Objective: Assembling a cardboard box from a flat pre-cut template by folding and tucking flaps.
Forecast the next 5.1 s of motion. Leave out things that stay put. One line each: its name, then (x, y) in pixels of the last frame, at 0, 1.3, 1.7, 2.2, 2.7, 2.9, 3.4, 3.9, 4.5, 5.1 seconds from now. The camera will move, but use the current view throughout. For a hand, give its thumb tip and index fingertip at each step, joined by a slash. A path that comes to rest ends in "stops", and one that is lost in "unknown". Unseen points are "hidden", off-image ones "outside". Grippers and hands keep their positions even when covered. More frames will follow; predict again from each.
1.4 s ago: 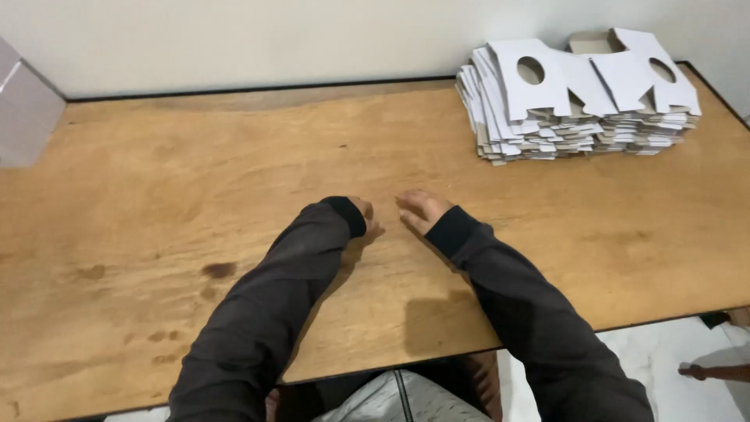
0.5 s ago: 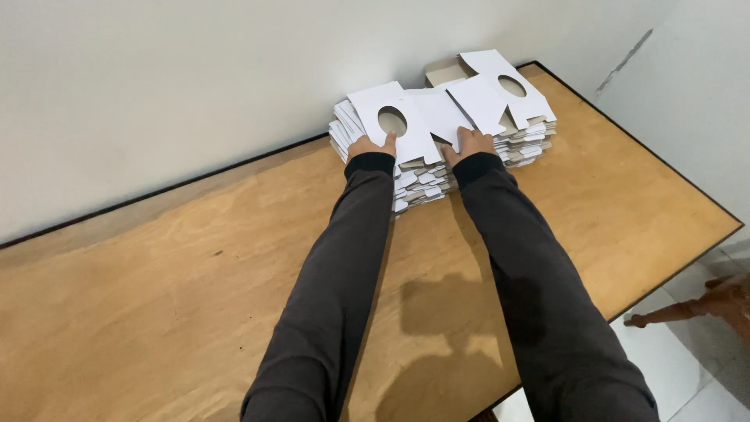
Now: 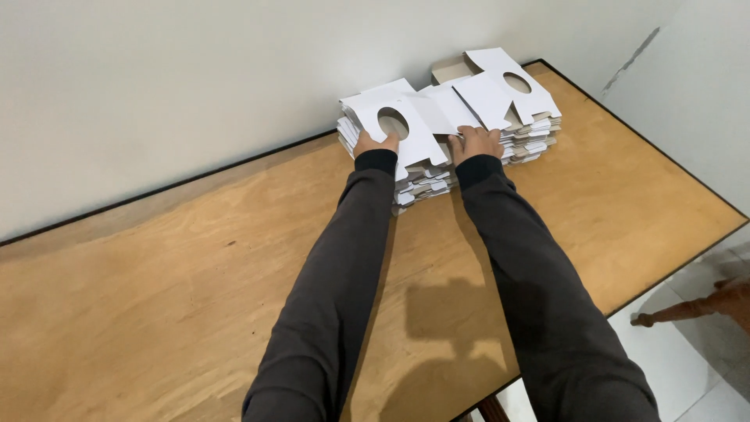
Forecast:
white cardboard box template with oval window: (415, 120) (428, 239) (438, 253) (449, 265) (440, 259) (443, 268) (448, 267) (453, 270) (454, 260) (446, 244)
left hand: (392, 135)/(369, 133) (394, 241)/(404, 236) (443, 266)/(441, 262) (420, 259)/(416, 256) (438, 261)/(429, 259) (438, 269)/(428, 267) (409, 252)/(407, 249) (409, 248)/(404, 248) (393, 224)/(394, 223) (408, 229)/(418, 212)
right hand: (453, 137)/(461, 132) (453, 252)/(447, 242) (453, 265)/(459, 266) (480, 274)/(481, 270) (454, 263)/(450, 257) (457, 264)/(450, 265) (494, 257)/(484, 252) (492, 254)/(489, 249) (445, 280)/(448, 272) (446, 285)/(454, 260)

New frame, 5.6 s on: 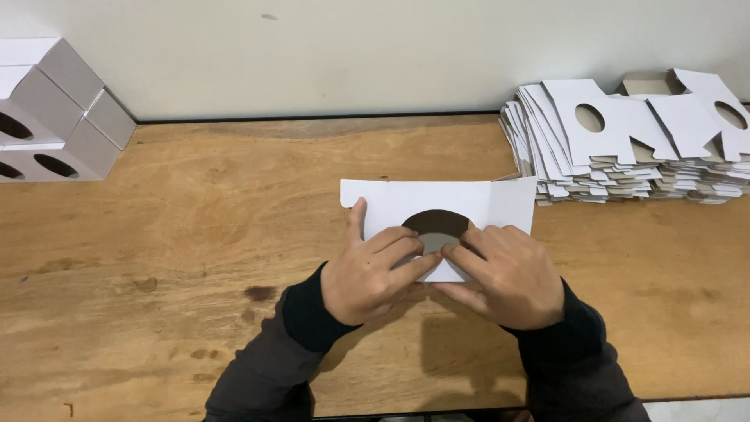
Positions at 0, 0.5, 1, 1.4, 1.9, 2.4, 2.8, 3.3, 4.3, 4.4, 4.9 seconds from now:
white cardboard box template with oval window: (436, 227) (438, 227) (429, 244) (425, 259) (424, 259) (424, 262) (420, 260) (412, 267) (422, 273) (427, 276) (427, 264)
left hand: (430, 281)/(435, 257) (418, 272)/(432, 261) (412, 265)/(416, 262) (403, 274)/(392, 271) (397, 272)/(380, 274) (406, 273)/(393, 272) (390, 268)/(364, 266) (388, 252)/(361, 256) (416, 320)/(428, 233) (416, 323)/(434, 234) (393, 268)/(407, 256)
right hand: (434, 283)/(445, 253) (439, 276)/(430, 245) (435, 270)/(439, 265) (453, 267)/(459, 266) (462, 261)/(470, 263) (447, 268)/(452, 266) (471, 258)/(475, 261) (451, 250)/(459, 235) (458, 299)/(437, 236) (461, 300)/(438, 239) (471, 278)/(441, 254)

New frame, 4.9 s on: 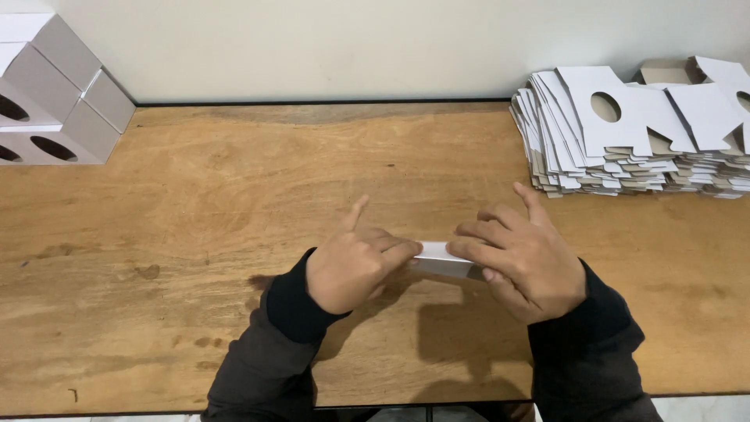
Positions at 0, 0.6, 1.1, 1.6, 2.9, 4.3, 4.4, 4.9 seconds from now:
white cardboard box template with oval window: (436, 258) (439, 259) (431, 266) (438, 281) (412, 250) (438, 250) (440, 252) (445, 257)
left hand: (400, 260)/(415, 248) (436, 261)/(436, 261) (397, 261)/(391, 261) (433, 272)/(431, 267) (369, 197)/(373, 195) (404, 252)/(415, 243) (401, 253)/(412, 247) (438, 263)/(440, 259)
right hand: (483, 273)/(451, 247) (446, 275)/(452, 264) (471, 267)/(470, 256) (448, 275)/(450, 267) (456, 282)/(453, 270) (477, 246)/(462, 237) (468, 248)/(462, 241) (456, 270)/(456, 263)

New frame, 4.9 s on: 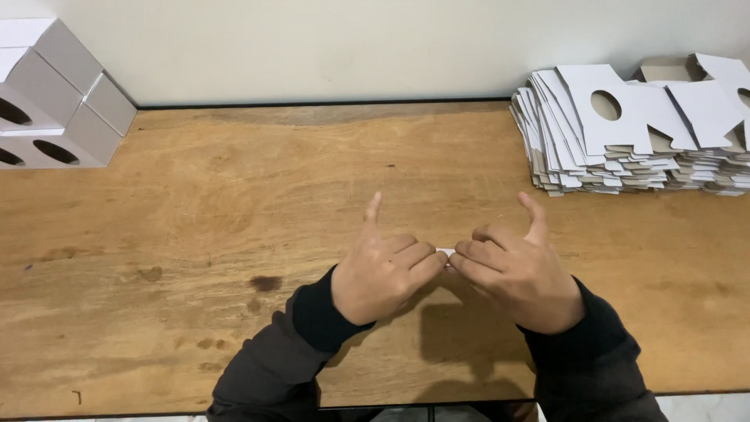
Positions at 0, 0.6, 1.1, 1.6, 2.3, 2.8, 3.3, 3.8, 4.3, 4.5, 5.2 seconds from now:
white cardboard box template with oval window: (445, 256) (443, 283) (435, 290) (432, 297) (406, 250) (409, 244) (428, 261) (438, 262) (432, 261) (443, 272) (435, 272)
left hand: (439, 262)/(440, 257) (416, 266)/(400, 268) (425, 272)/(414, 273) (410, 271)/(388, 266) (347, 210)/(335, 219) (357, 201)/(351, 205) (408, 288)/(413, 259) (400, 255)/(405, 266) (382, 252)/(397, 247) (434, 246)/(430, 259) (417, 261)/(412, 269)
right hand: (456, 269)/(457, 261) (478, 271)/(484, 269) (450, 266)/(444, 268) (458, 267)/(465, 266) (465, 264)/(476, 238) (463, 262)/(461, 261) (472, 268)/(475, 271) (456, 256)/(461, 257) (469, 250)/(475, 267) (453, 254)/(457, 264) (449, 265)/(452, 261)

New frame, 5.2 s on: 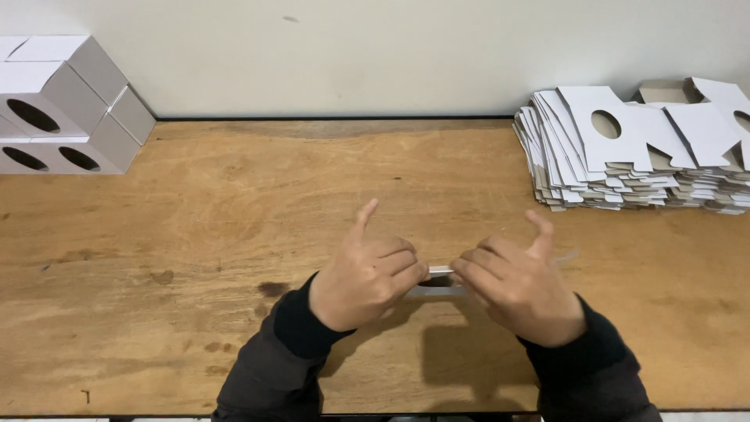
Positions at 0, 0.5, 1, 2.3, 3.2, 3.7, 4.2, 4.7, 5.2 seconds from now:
white cardboard box template with oval window: (439, 279) (438, 289) (432, 274) (455, 242) (441, 269) (443, 269) (442, 289) (423, 258) (425, 250)
left hand: (422, 267)/(417, 275) (412, 273)/(402, 278) (376, 229)/(374, 236) (414, 265)/(437, 253) (420, 281)/(400, 278) (421, 275)/(398, 276) (421, 286)/(394, 286) (368, 233)/(353, 242) (368, 215)/(362, 221)
right hand: (452, 272)/(455, 268) (474, 264)/(476, 273) (443, 297)/(440, 281) (449, 288)/(451, 250) (473, 273)/(462, 270) (472, 278)/(474, 269) (466, 282)/(474, 282) (491, 259)/(494, 260) (462, 286)/(457, 247)

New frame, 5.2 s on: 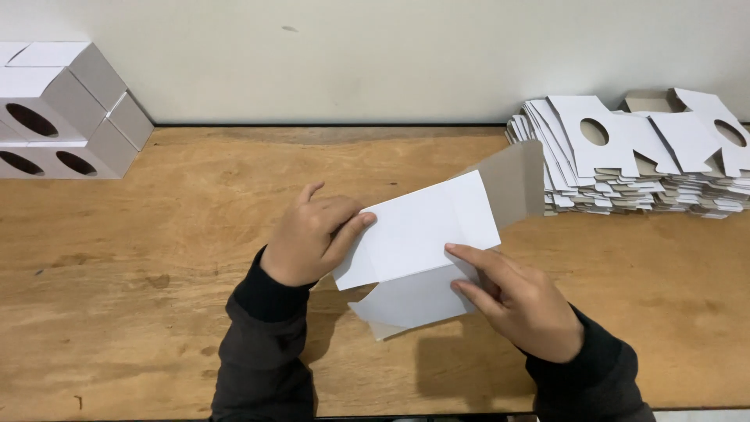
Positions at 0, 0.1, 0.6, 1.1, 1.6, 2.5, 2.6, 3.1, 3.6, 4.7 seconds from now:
white cardboard box template with oval window: (422, 252) (428, 252) (441, 259) (437, 280) (440, 288) (440, 301) (441, 293) (443, 301) (440, 288) (437, 294)
left hand: (366, 217)/(360, 224) (384, 218)/(382, 202) (411, 260)/(406, 261) (425, 279)/(411, 287) (419, 280)/(401, 284) (397, 287)/(394, 290) (404, 278)/(396, 279) (432, 280)/(432, 285) (411, 272)/(403, 275) (402, 275)/(396, 274)
right hand: (458, 288)/(452, 249) (463, 283)/(460, 246) (462, 265)/(465, 242) (429, 288)/(449, 284) (469, 283)/(476, 280) (484, 292)/(487, 283) (485, 286)/(487, 278) (455, 288)/(457, 287) (474, 280)/(477, 269) (490, 282)/(487, 274)

